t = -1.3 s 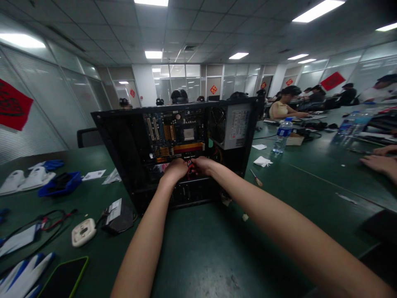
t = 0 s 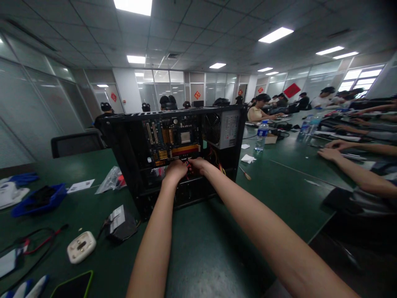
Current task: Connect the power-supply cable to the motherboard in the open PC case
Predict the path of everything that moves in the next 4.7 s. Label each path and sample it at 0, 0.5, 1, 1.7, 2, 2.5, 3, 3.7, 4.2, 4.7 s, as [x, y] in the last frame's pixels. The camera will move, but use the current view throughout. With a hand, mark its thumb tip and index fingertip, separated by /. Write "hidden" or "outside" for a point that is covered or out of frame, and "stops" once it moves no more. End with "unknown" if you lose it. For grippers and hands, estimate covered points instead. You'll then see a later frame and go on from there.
black power connector with multicolored wires: [187, 163] [187, 162] [187, 161] [189, 162] [189, 161] [190, 161] [188, 165] [193, 172] [189, 153] [202, 144]
left hand: [187, 164]/[185, 169] [187, 165]/[185, 169] [191, 169]/[186, 170] [190, 167]/[186, 169] [190, 166]/[186, 165] [189, 167]/[191, 169] [188, 172]/[188, 175] [192, 170]/[190, 176] [191, 157]/[190, 163] [198, 183]/[190, 186]

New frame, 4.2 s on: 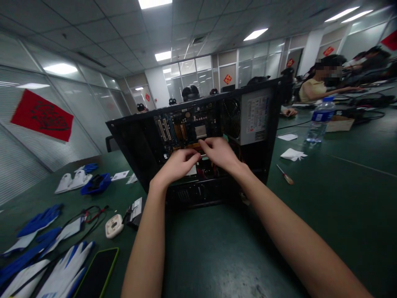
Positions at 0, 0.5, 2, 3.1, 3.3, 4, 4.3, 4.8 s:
black power connector with multicolored wires: [200, 149] [210, 139] [195, 128] [203, 123] [206, 123] [213, 115] [218, 116] [222, 120]
left hand: [200, 154]/[201, 160] [198, 189]/[193, 189] [193, 138]/[193, 138] [202, 139]/[200, 133] [205, 139]/[203, 133] [211, 130]/[210, 131] [213, 129]/[211, 131] [215, 129]/[213, 144]
right hand: [199, 140]/[204, 153] [203, 128]/[207, 144] [193, 131]/[210, 152] [205, 123]/[196, 104] [208, 122]/[198, 103] [217, 117]/[213, 94] [222, 122]/[224, 91] [224, 129]/[233, 97]

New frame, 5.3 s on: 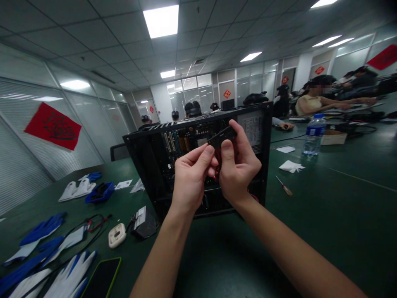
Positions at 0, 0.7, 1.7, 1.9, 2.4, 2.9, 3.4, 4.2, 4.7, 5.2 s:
black power connector with multicolored wires: [221, 139] [220, 139] [221, 140] [222, 140] [222, 140] [222, 140] [218, 139] [202, 137] [209, 136] [205, 137]
left hand: [218, 146]/[217, 157] [218, 146]/[217, 157] [220, 146]/[217, 158] [220, 146]/[217, 159] [220, 146]/[217, 159] [219, 147]/[218, 159] [213, 146]/[214, 155] [199, 142]/[199, 144] [207, 143]/[210, 145] [210, 150]/[211, 137]
right hand: [225, 145]/[230, 122] [224, 146]/[229, 122] [225, 146]/[230, 124] [225, 146]/[230, 123] [224, 146]/[230, 123] [225, 145]/[229, 124] [219, 144]/[222, 125] [207, 148]/[209, 149] [209, 147]/[217, 160] [207, 147]/[206, 155]

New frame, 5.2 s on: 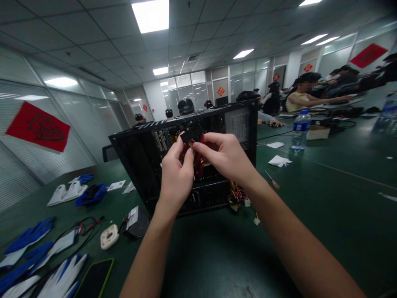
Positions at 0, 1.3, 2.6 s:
black power connector with multicolored wires: [192, 136] [195, 169] [196, 170]
left hand: [197, 149]/[198, 135] [195, 172]/[199, 172] [194, 171]/[196, 175]
right hand: [193, 146]/[193, 154] [197, 168]/[200, 173] unknown

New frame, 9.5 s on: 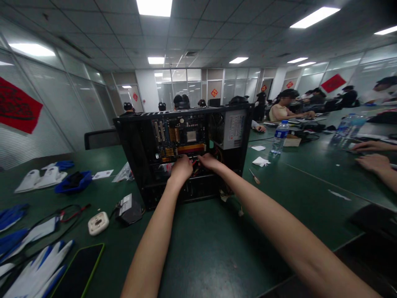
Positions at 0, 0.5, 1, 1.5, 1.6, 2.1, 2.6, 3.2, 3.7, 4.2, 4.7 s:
black power connector with multicolored wires: [194, 159] [192, 160] [191, 160] [192, 160] [191, 161] [193, 160] [191, 159] [192, 162] [193, 163] [196, 167] [195, 154]
left hand: [190, 161]/[189, 162] [191, 165]/[191, 168] [192, 164]/[192, 169] [191, 165]/[192, 169] [190, 165]/[191, 168] [191, 166]/[192, 169] [191, 164]/[189, 163] [195, 166]/[192, 170] [195, 165]/[189, 169] [194, 164]/[191, 170] [196, 153]/[195, 165]

